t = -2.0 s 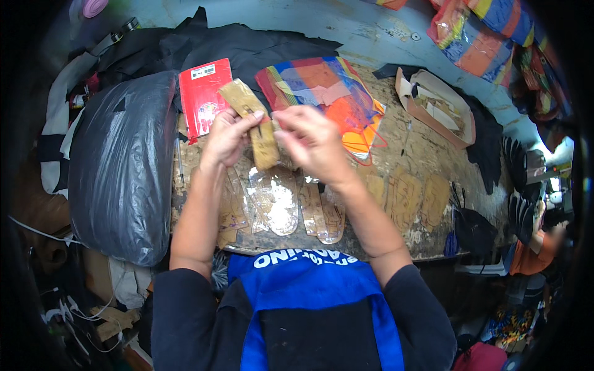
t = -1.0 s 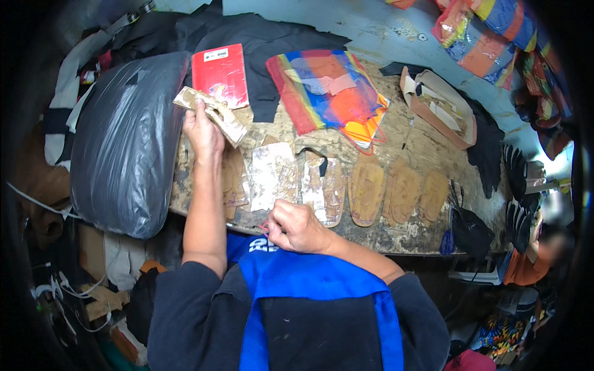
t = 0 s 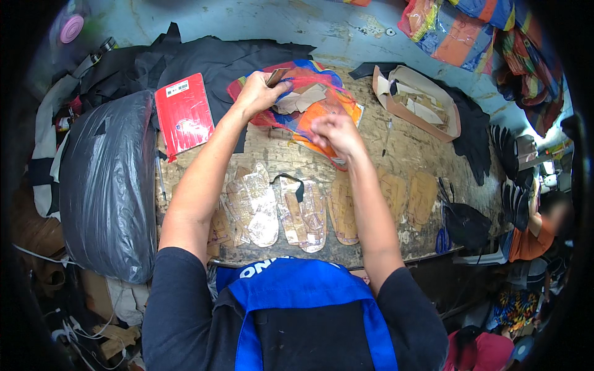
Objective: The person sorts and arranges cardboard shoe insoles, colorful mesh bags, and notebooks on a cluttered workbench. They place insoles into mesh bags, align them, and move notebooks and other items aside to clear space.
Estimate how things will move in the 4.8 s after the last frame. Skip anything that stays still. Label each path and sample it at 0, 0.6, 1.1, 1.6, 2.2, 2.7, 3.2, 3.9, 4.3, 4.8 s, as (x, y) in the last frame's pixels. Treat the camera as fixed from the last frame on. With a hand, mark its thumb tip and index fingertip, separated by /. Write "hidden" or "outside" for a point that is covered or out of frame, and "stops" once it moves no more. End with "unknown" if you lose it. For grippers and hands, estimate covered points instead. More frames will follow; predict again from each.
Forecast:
striped multicolor mesh bag: (299, 100) (299, 105) (297, 105) (294, 107) (296, 102) (296, 102) (296, 102) (296, 105) (295, 107) (330, 95)
red notebook: (184, 114) (184, 114) (184, 114) (184, 113) (182, 112) (279, 116) (401, 89) stops
bunch of slotted cardboard strap patterns: (276, 78) (277, 85) (287, 92) (183, 102) (152, 115) (185, 151) (243, 147) (185, 225) (171, 251) (152, 72)
left hand: (291, 86)/(287, 90) (292, 94)/(292, 90) (303, 106)/(296, 105) (203, 103)/(180, 98) (163, 117)/(151, 109) (213, 138)/(206, 119) (231, 126)/(243, 115) (181, 206)/(186, 197) (170, 232)/(173, 227) (189, 53)/(190, 37)
right hand: (314, 126)/(312, 124) (338, 134)/(349, 134) (349, 124)/(357, 132) (366, 109)/(371, 105) (256, 125)/(268, 111) (285, 125)/(284, 106) (345, 125)/(359, 94) (317, 133)/(321, 130) (333, 122)/(342, 120) outside

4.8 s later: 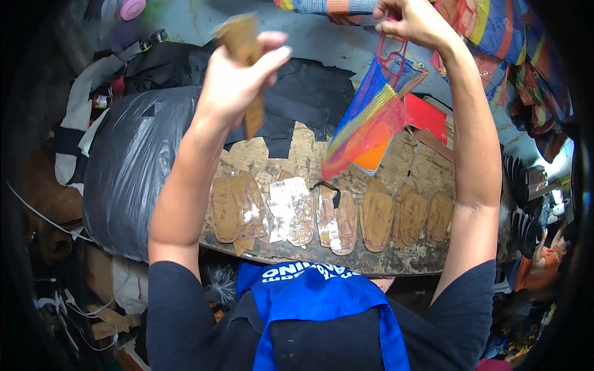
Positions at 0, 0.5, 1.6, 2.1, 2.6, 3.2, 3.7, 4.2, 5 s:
striped multicolor mesh bag: (373, 116) (352, 174) (405, 15) outside outside outside outside outside (354, 3)
bunch of slotted cardboard strap patterns: (245, 65) (327, 30) hidden outside outside (222, 5) (225, 46) (230, 94) (275, 146)
left hand: (285, 59)/(281, 46) (399, 11)/(391, 16) unknown
right hand: (384, 29)/(384, 17) (416, 23)/(411, 15) (443, 73)/(440, 55) outside unknown

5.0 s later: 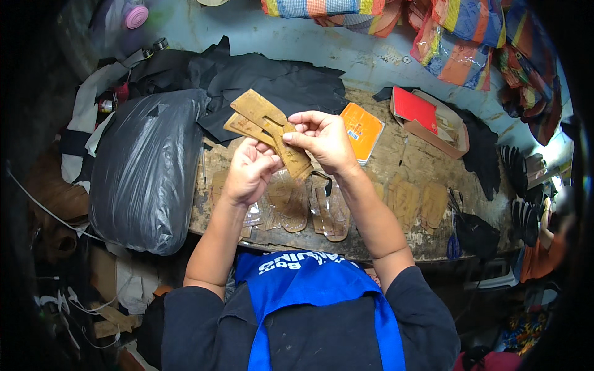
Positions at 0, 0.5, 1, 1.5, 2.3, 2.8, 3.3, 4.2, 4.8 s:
bunch of slotted cardboard strap patterns: (265, 133) (245, 160) (238, 160) (214, 164) (202, 178) (198, 180) (195, 180) (247, 164) (258, 158)
slotted cardboard strap pattern: (273, 125) (259, 145) (261, 146) (274, 137) (265, 134) (264, 141) (252, 155) hidden hidden
slotted cardboard strap pattern: hidden hidden hidden hidden hidden hidden hidden (268, 164) (353, 149)
left hand: (274, 150)/(277, 129) (258, 168)/(257, 149) (255, 169)/(251, 147) (221, 169)/(212, 145) (207, 181)/(198, 158) (200, 184)/(193, 162) (199, 181)/(196, 171) (267, 171)/(262, 158) (272, 170)/(266, 142)
right hand: (286, 139)/(288, 123) (274, 143)/(273, 144) (276, 145)/(275, 146) (291, 138)/(287, 138) (284, 139)/(279, 135) (279, 143)/(274, 140) (266, 157)/(263, 155) (281, 180)/(281, 165) (359, 173)/(363, 162)

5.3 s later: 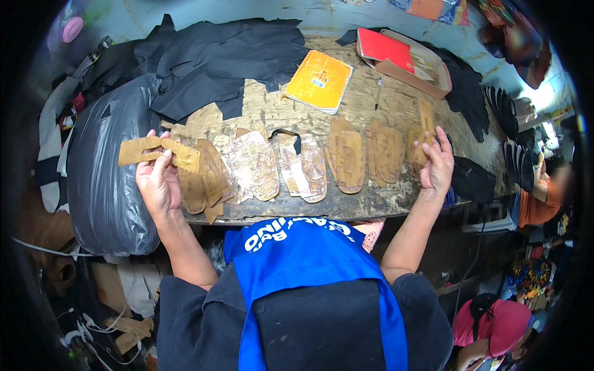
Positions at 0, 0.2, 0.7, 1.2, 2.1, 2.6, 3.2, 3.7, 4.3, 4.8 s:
orange notebook: (318, 81) (318, 81) (318, 81) (318, 81) (318, 81) (318, 81) (319, 80) (291, 84) (296, 94) (297, 75)
bunch of slotted cardboard strap patterns: (160, 151) (182, 148) (188, 149) (200, 151) (205, 160) stops
slotted cardboard strap pattern: (425, 132) (445, 145) (481, 179) (310, 162) (303, 165) stops
left hand: (166, 151)/(155, 132) (187, 149)/(177, 129) (190, 147)/(184, 128) (208, 152)/(203, 132) outside outside (338, 110)/(325, 84) (277, 38)/(286, 36) (275, 86)/(251, 77) (295, 72)/(273, 48)
right hand: (423, 145)/(435, 126) (445, 157)/(454, 146) (477, 180)/(484, 175) (317, 162)/(318, 150) (402, 148)/(414, 148) (419, 154)/(428, 160) (419, 149)/(428, 150) (421, 150)/(432, 149) (313, 100)/(322, 88) (313, 105)/(317, 80)

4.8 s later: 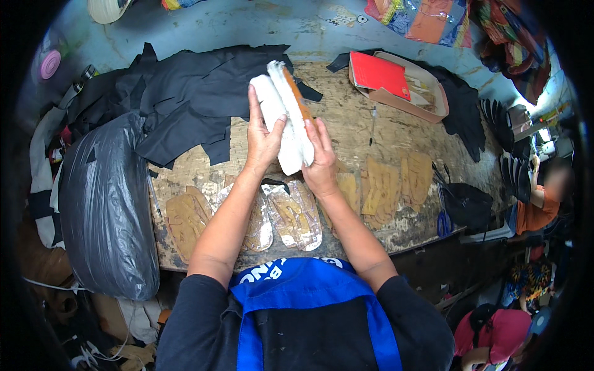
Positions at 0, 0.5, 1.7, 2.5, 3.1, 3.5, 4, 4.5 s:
orange notebook: (286, 116) (274, 128) (280, 141) (285, 138) (274, 129) (260, 129) stops
stack of brown cardboard shoe patterns: (417, 179) (417, 179) (417, 179) (417, 179) (414, 175) (418, 171) (434, 164) (295, 145)
left hand: (284, 115)/(259, 86) (264, 119)/(254, 100) (273, 130)/(263, 108) (270, 125)/(256, 97) (217, 128)/(202, 112) (289, 148)/(283, 135) (326, 158)/(321, 148) (302, 159)/(307, 144)
right hand: (304, 148)/(308, 122) (273, 173)/(282, 131) (281, 160)/(289, 118) (292, 140)/(301, 113) (399, 154)/(410, 153) (405, 178)/(426, 177) (424, 162)/(433, 156) (302, 150)/(310, 127)

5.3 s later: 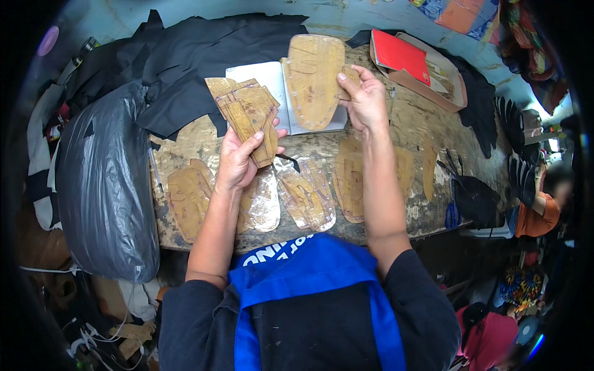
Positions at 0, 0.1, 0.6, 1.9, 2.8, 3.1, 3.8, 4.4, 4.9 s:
stack of brown cardboard shoe patterns: (249, 119) (249, 115) (271, 94) (254, 98) (316, 92) stops
narrow curved cardboard strip: (428, 168) (428, 168) (428, 168) (428, 168) (428, 168) (428, 168) (390, 118) (298, 91) hidden
left hand: (264, 133)/(261, 109) (264, 129)/(260, 109) (291, 124)/(284, 103) (267, 122)/(259, 98) (289, 100)/(269, 75) (258, 106)/(230, 95) (254, 110)/(221, 97) (238, 99)/(230, 96) (253, 77)/(261, 80)
right hand: (339, 77)/(340, 68) (337, 77)/(336, 73) (279, 104)/(291, 83) (311, 69)/(314, 66) (349, 96)/(342, 87) (338, 88)/(346, 84) (384, 119)/(390, 113) (293, 106)/(318, 82) (274, 95)/(287, 84)

